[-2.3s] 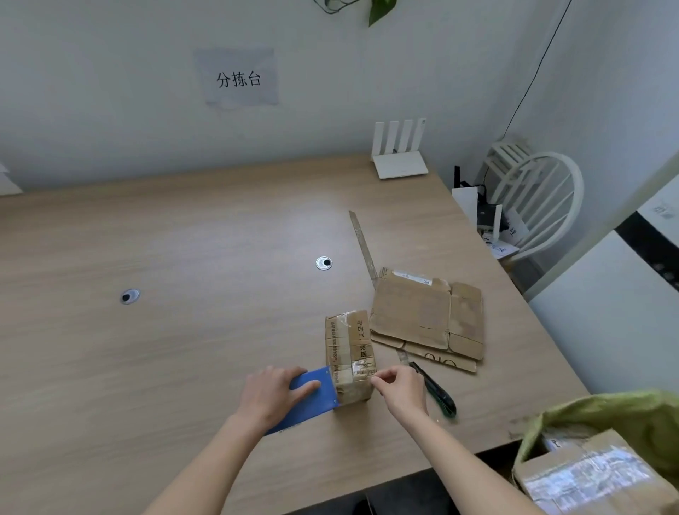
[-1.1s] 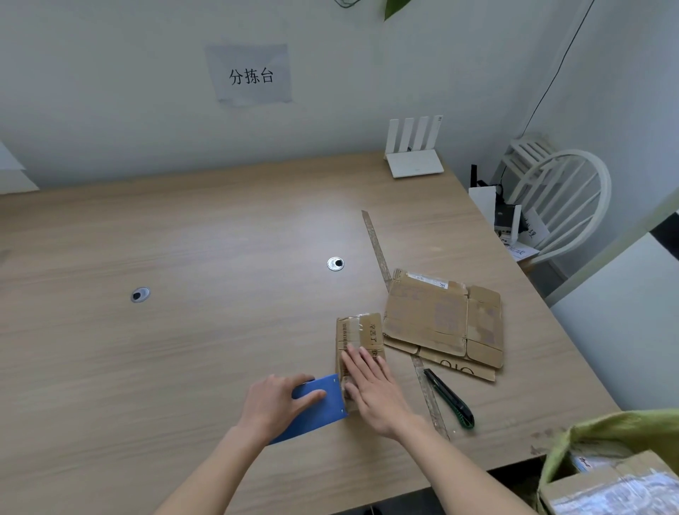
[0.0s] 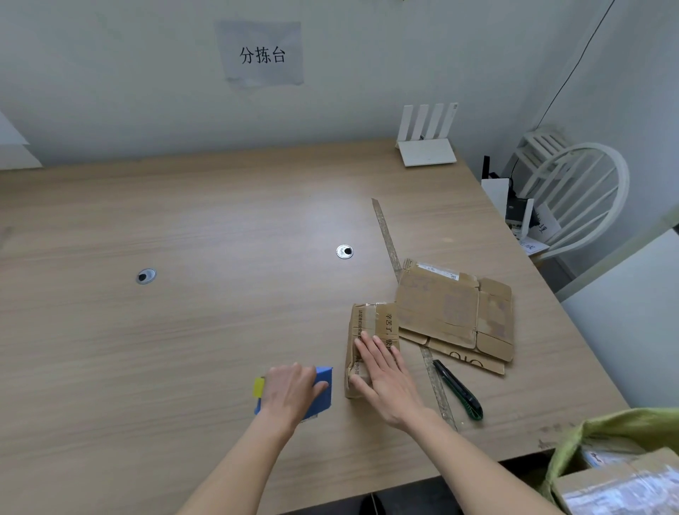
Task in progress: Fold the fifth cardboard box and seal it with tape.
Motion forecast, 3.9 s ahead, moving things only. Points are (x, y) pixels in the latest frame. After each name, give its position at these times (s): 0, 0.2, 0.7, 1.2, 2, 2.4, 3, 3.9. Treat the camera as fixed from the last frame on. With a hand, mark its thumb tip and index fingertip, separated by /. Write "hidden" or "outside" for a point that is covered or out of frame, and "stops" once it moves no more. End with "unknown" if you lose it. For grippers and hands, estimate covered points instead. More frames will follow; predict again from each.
blue tape dispenser: (296, 392) (292, 393) (291, 406) (301, 405) (321, 400) stops
left hand: (320, 377)/(303, 385) (307, 402)/(293, 396) (307, 417)/(296, 398) (329, 402)/(310, 379) (372, 391)/(364, 362) (373, 393)/(376, 370) (378, 392)/(379, 371) (357, 360)/(357, 319)
right hand: (353, 373)/(359, 337) (345, 380)/(353, 347) (335, 381)/(355, 347) (350, 387)/(356, 352) (399, 391)/(391, 358) (400, 395)/(396, 359) (399, 388)/(398, 359) (380, 382)/(376, 324)

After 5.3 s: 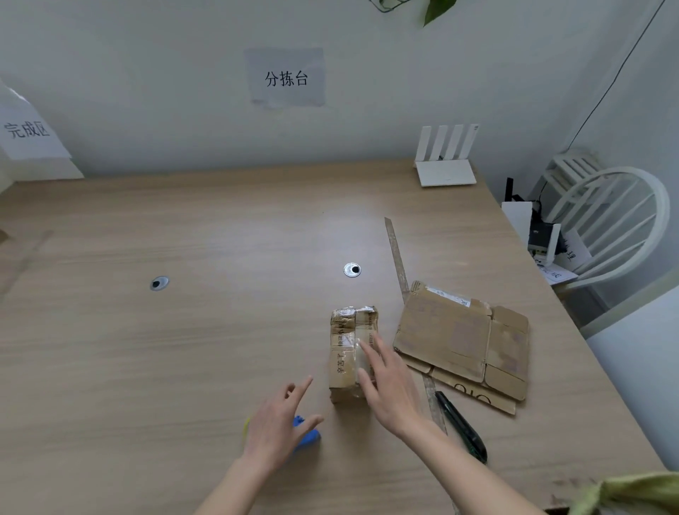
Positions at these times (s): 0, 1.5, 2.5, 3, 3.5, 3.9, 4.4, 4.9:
blue tape dispenser: (286, 433) (87, 298) (248, 275) (248, 331) (269, 379) (285, 393) (293, 390) (294, 389)
left hand: (322, 417)/(311, 378) (197, 266)/(205, 216) (289, 263)/(292, 222) (282, 311)/(285, 284) (301, 358)/(300, 343) (312, 378)/(309, 365) (319, 376)/(315, 363) (318, 374)/(317, 360)
right hand: (360, 367)/(363, 338) (247, 253)/(245, 238) (316, 247)/(317, 252) (365, 301)/(367, 306) (379, 356)/(384, 364) (384, 378)/(388, 385) (385, 381)/(387, 388) (384, 382)/(401, 367)

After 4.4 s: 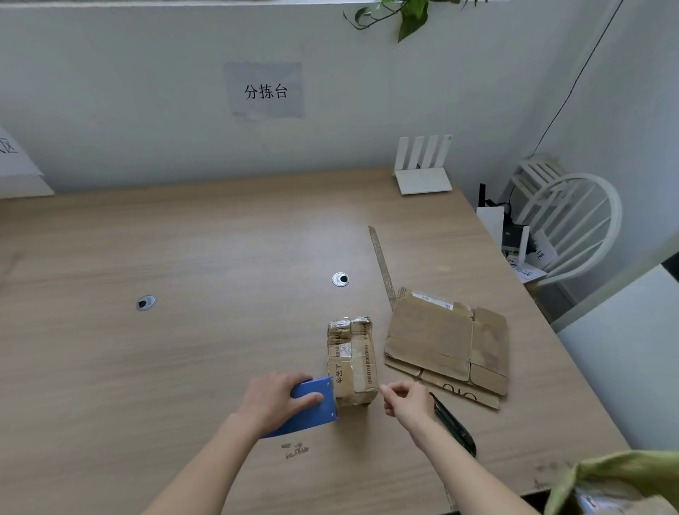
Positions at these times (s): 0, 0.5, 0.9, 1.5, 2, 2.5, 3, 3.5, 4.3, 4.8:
blue tape dispenser: (298, 407) (299, 406) (293, 403) (276, 395) (275, 394) (272, 399) (271, 405) stops
left hand: (320, 390)/(314, 377) (320, 388)/(316, 374) (314, 384)/(310, 369) (298, 381)/(293, 365) (298, 387)/(291, 368) (290, 391)/(278, 382) (285, 436)/(279, 406) (301, 406)/(289, 385) (342, 405)/(337, 373) (351, 379)/(338, 340)
right hand: (381, 388)/(383, 395) (380, 389)/(395, 373) (335, 378)/(338, 348) (333, 382)/(338, 350) (332, 383)/(337, 349) (342, 391)/(348, 356) (316, 393)/(336, 359) (314, 423)/(333, 369) (357, 403)/(349, 368) (366, 376)/(373, 344)

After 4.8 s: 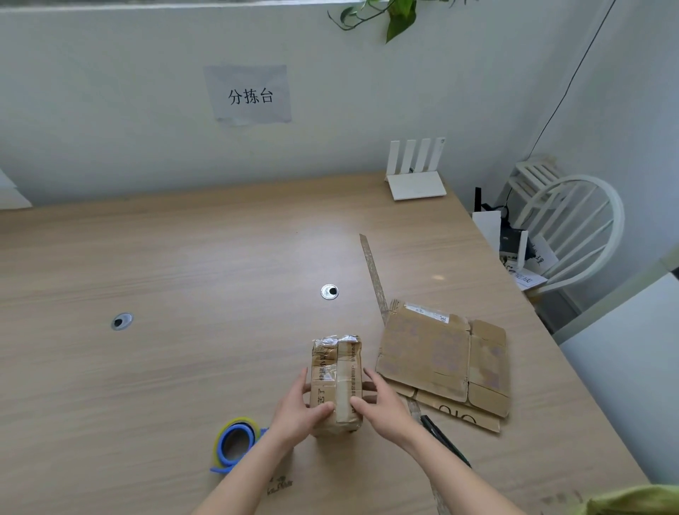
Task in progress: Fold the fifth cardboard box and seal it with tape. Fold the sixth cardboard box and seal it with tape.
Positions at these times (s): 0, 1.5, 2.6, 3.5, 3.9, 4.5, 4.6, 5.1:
small taped cardboard box: (336, 383) outside outside outside outside stops
left hand: (335, 409)/(320, 364) outside outside outside outside outside outside outside
right hand: (352, 404)/(361, 366) outside outside outside outside outside outside outside

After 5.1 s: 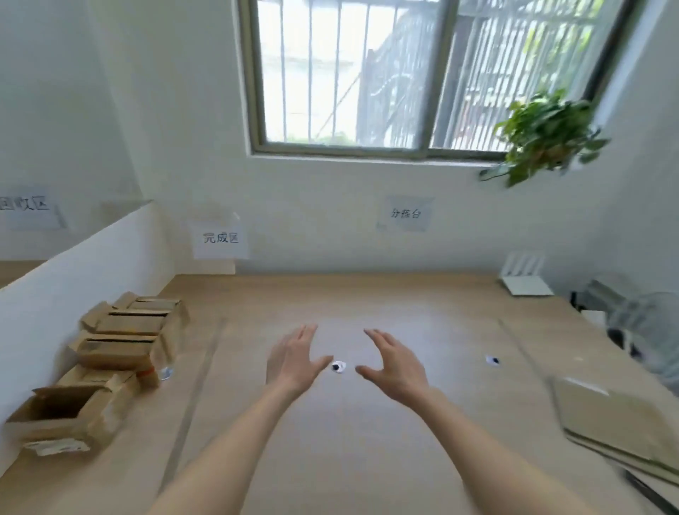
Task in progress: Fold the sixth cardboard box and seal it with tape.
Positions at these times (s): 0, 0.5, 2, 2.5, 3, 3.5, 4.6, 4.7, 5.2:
cardboard box with white label strip: (617, 419) (617, 419) (618, 417) (621, 405) (629, 400) (639, 440) (632, 446) (629, 445) (621, 447)
left hand: (332, 353)/(314, 320) (657, 379)/(624, 332) (601, 407)/(566, 385) (603, 397)/(560, 367) (600, 386)/(564, 365) (621, 437)/(579, 415) (622, 443)/(576, 416) (619, 443)/(576, 415) (611, 444)/(580, 430)
right hand: (357, 364)/(367, 326) outside (643, 421)/(665, 413) (644, 404)/(665, 395) (664, 417)/(669, 373) outside/(678, 423) (658, 444)/(652, 424) (653, 442)/(642, 425) (647, 436)/(630, 423)

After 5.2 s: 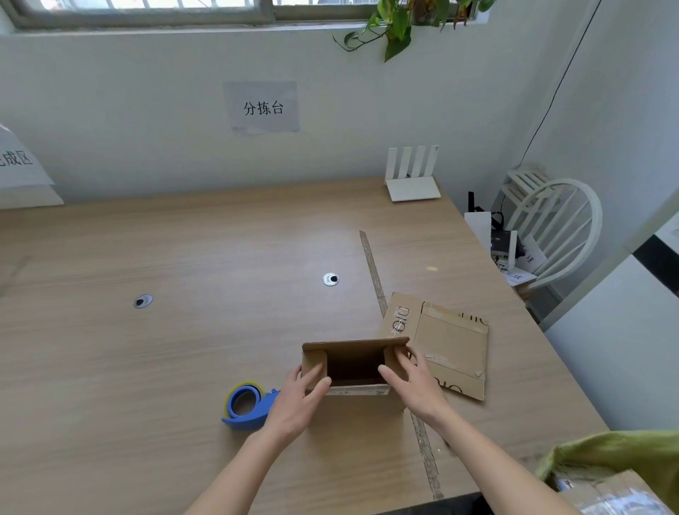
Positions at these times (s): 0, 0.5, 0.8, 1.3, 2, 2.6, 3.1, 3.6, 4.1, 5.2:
blue tape dispenser: (251, 408) (251, 408) (251, 408) (251, 408) (259, 415) (289, 368) (295, 383) (295, 383) (308, 384) (310, 380)
cardboard box with white label strip: (355, 377) (359, 379) (356, 376) (346, 368) (340, 379) (333, 387) (335, 386) (334, 384) (334, 384) (332, 390)
left hand: (329, 378)/(321, 361) (327, 377)/(300, 340) (325, 375)/(316, 353) (320, 381)/(308, 350) (270, 419)/(266, 390) (302, 359)/(301, 333) (311, 371)/(316, 348) (311, 372)/(317, 347) (322, 370)/(324, 344) (328, 364)/(328, 343)
right hand: (381, 364)/(394, 345) (391, 380)/(409, 345) (390, 371)/(389, 355) (372, 372)/(377, 343) (370, 381)/(372, 350) (355, 385)/(357, 354) (341, 382)/(335, 360) (329, 370)/(325, 366) (374, 364)/(372, 367) (346, 412)/(346, 346)

